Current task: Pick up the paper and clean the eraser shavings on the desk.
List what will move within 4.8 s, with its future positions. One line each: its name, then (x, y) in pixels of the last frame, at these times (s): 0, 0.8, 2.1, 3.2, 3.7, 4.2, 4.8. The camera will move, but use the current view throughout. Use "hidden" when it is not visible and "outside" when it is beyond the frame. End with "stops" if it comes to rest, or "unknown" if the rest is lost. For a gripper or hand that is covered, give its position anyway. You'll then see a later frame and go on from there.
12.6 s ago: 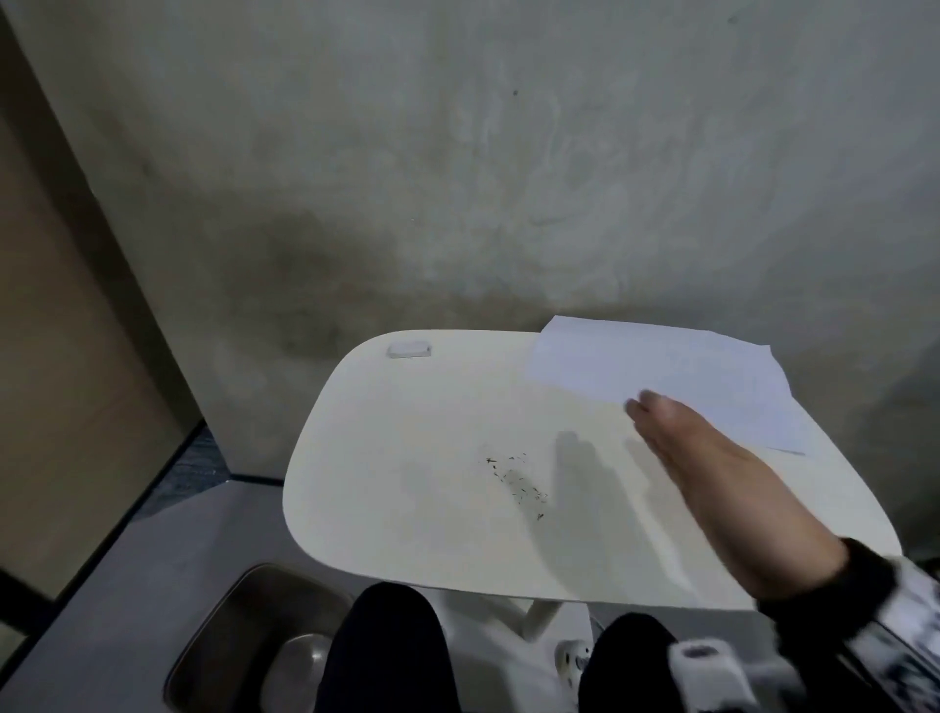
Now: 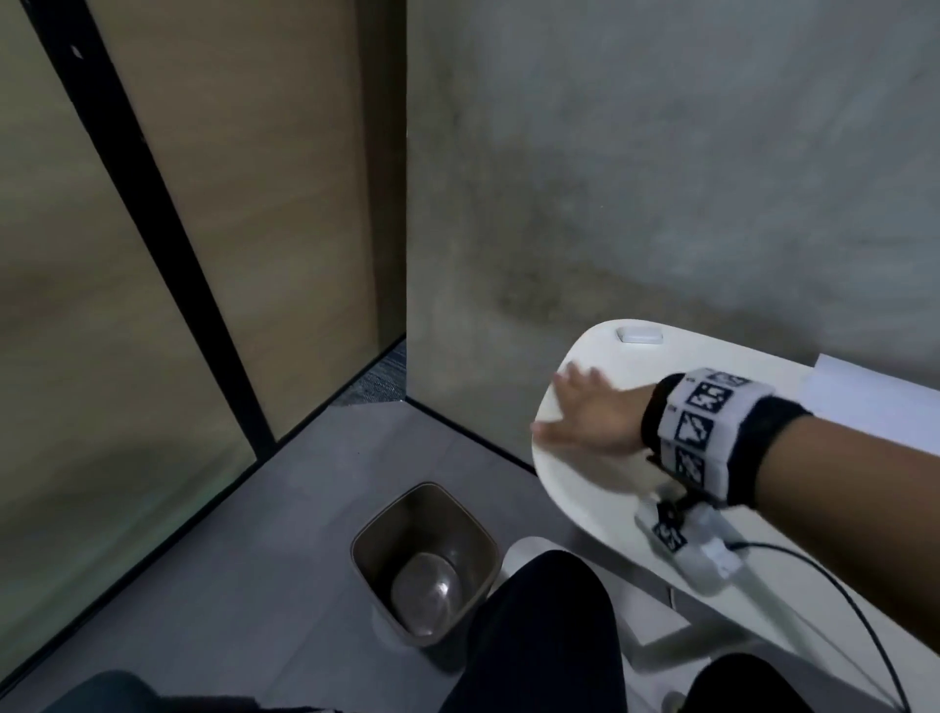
white sheet of paper: (891, 410) (891, 410) (891, 410) (891, 410) hidden hidden (906, 522)

